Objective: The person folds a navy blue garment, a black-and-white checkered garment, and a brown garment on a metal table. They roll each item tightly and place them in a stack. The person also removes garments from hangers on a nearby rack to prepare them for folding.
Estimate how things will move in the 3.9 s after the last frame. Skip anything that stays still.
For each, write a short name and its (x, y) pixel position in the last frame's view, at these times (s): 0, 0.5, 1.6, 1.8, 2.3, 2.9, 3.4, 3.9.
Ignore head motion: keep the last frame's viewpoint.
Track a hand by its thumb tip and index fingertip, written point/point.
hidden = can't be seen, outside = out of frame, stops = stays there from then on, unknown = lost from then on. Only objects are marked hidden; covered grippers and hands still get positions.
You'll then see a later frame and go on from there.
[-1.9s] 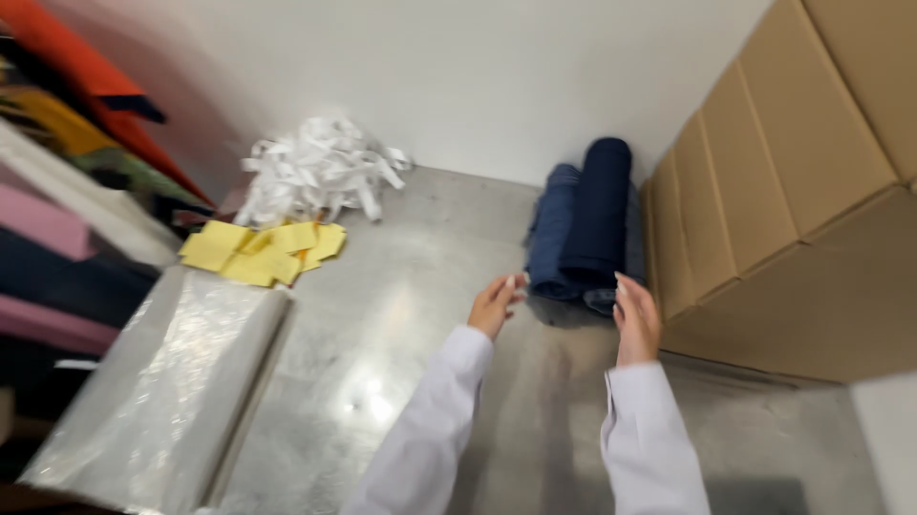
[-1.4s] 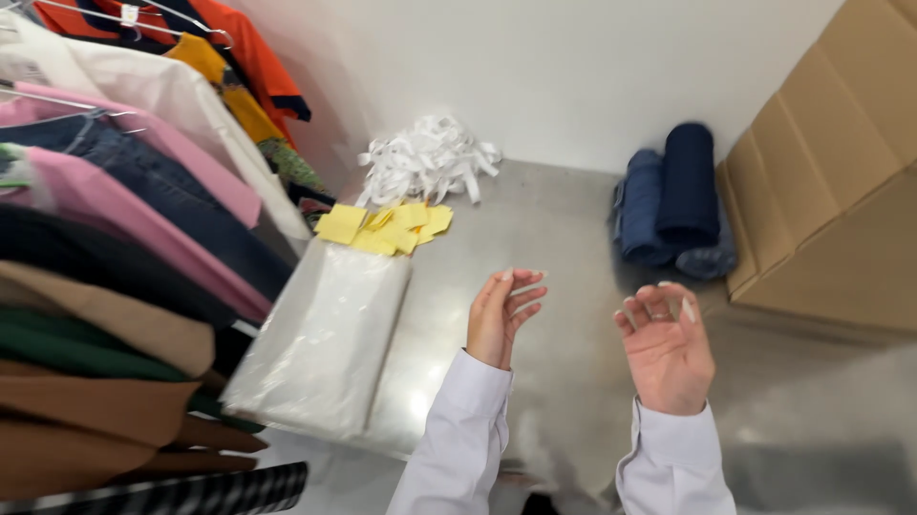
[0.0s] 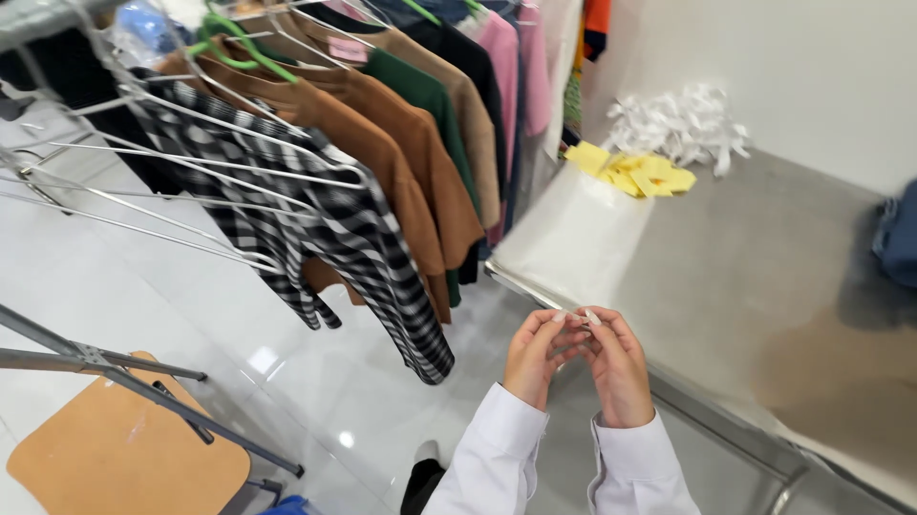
black-and-white checkered shorts: (308, 229) (308, 229) (336, 228) (341, 241) (477, 321) (573, 377) (632, 417) (697, 491)
left hand: (563, 317)/(566, 321) (395, 214)/(409, 219) (399, 207)/(410, 232) (414, 215)/(407, 243) (435, 240)/(436, 212) (592, 303)/(589, 295) (573, 337)/(572, 323) (621, 440)/(668, 383)
right hand: (592, 324)/(583, 316) (405, 183)/(399, 165) (412, 220)/(419, 231) (437, 259)/(432, 261) (475, 231)/(467, 245) (608, 321)/(614, 321) (829, 440)/(829, 451) outside

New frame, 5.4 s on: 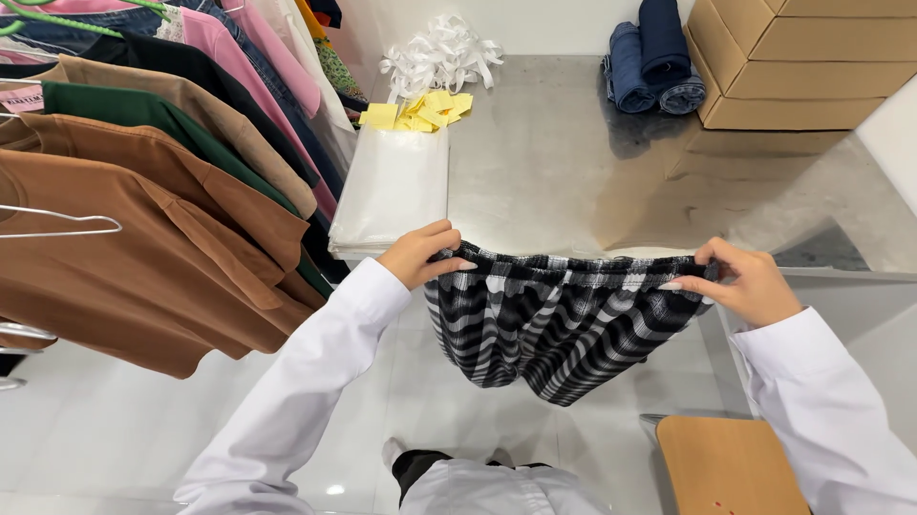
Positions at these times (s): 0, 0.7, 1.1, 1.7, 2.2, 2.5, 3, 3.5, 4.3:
black-and-white checkered shorts: (559, 318) (545, 298) (541, 313) (568, 335) (563, 333) (564, 337) (555, 335) (558, 323) (559, 336)
left hand: (468, 266)/(445, 256) (516, 218)/(492, 222) (565, 277)/(565, 284) (577, 293)/(589, 266) (539, 312)/(543, 303) (534, 327)/(539, 318) (559, 300)/(554, 306) (529, 308)/(524, 276) (529, 294)/(529, 278)
right hand: (677, 284)/(707, 273) (610, 241)/(626, 240) (573, 298)/(592, 282) (581, 297)/(607, 265) (613, 295)/(612, 254) (602, 296)/(598, 259) (616, 275)/(614, 249) (619, 268)/(617, 254) (623, 289)/(623, 275)

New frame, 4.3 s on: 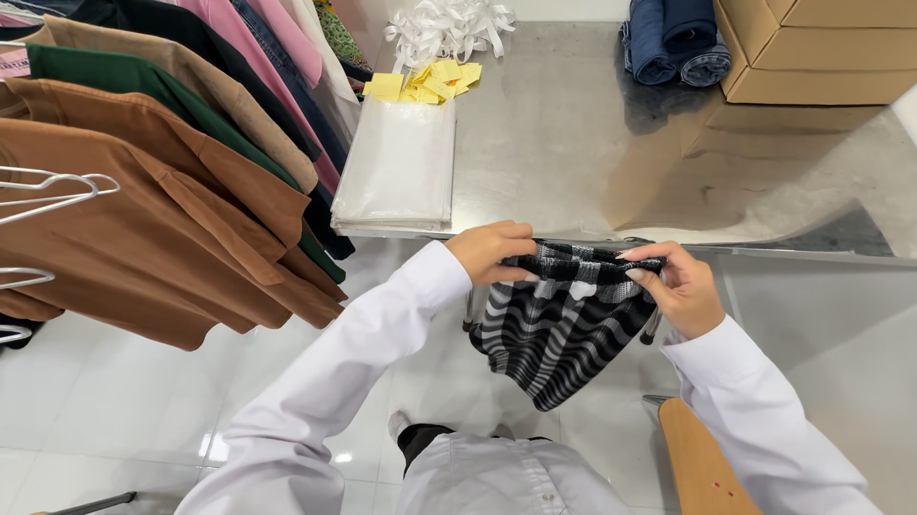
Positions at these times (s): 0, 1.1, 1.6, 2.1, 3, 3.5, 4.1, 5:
black-and-white checkered shorts: (562, 318) (571, 235) (565, 181) (564, 184) (567, 191) (567, 193) (564, 202) (565, 201)
left hand: (532, 274)/(533, 258) (536, 183)/(538, 177) (535, 130)/(540, 127) (537, 122)/(539, 117) (534, 128)/(535, 123) (541, 125)/(536, 124) (539, 149)/(531, 131) (535, 146)/(536, 140)
right hand: (630, 271)/(630, 257) (637, 193)/(645, 173) (618, 134)/(617, 126) (609, 113)/(613, 109) (593, 115)/(595, 113) (583, 114)/(582, 119) (580, 141)/(582, 129) (586, 157)/(587, 146)

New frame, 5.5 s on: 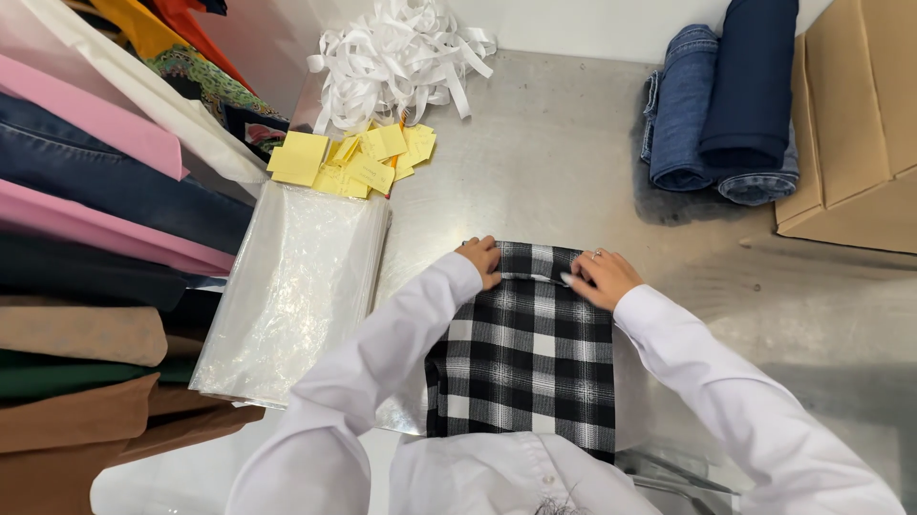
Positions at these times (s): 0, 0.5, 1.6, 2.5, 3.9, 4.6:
left hand: (499, 275)/(493, 266) (489, 271)/(509, 242) (500, 303)/(496, 260) (519, 243)/(518, 240) (515, 301)/(510, 276) (515, 241)/(520, 230)
right hand: (567, 278)/(575, 274) (566, 284)/(567, 257) (566, 310)/(566, 277) (577, 276)/(582, 251) (583, 300)/(580, 293) (582, 276)/(588, 251)

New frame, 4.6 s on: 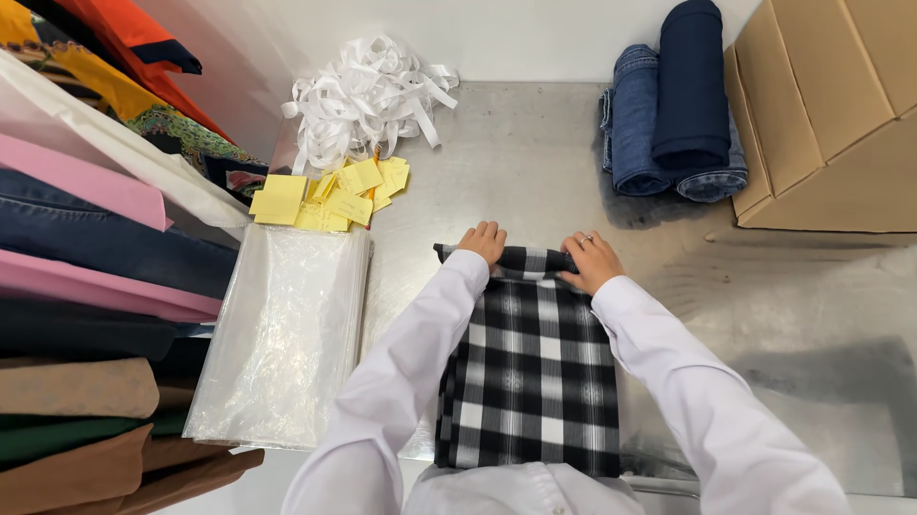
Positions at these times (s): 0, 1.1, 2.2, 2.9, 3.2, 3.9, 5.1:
black-and-white checkered shorts: (530, 358) (537, 349) (524, 355) (526, 360) (528, 360) (508, 372) (496, 380)
left hand: (495, 250)/(498, 238) (498, 270)/(504, 239) (491, 279)/(502, 250) (489, 307)/(501, 295) (505, 298)/(506, 265) (500, 300)/(506, 292) (479, 319)/(494, 308)
right hand: (562, 276)/(564, 251) (572, 280)/(572, 255) (553, 296)/(551, 265) (553, 321)/(556, 300) (553, 305)/(554, 264) (550, 340)/(545, 322) (533, 360)/(525, 344)

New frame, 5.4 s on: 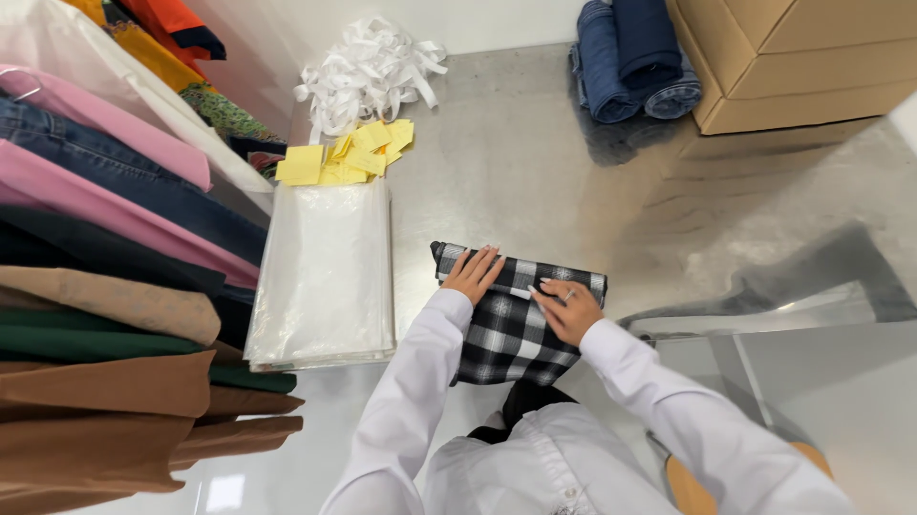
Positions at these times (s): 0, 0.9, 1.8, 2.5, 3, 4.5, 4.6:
black-and-white checkered shorts: (516, 310) (512, 295) (508, 293) (504, 280) (529, 231) (664, 21) (667, 19)
left hand: (481, 281)/(505, 259) (479, 261)/(488, 242) (485, 302)/(477, 286) (476, 281)/(504, 257) (537, 245)/(520, 254) (669, 52)/(637, 40) (676, 52)/(648, 31)
right hand: (540, 306)/(530, 295) (538, 278)/(522, 252) (528, 298)/(527, 265) (529, 322)/(521, 279) (529, 278)/(546, 232) (672, 123)/(689, 77) (673, 123)/(686, 82)

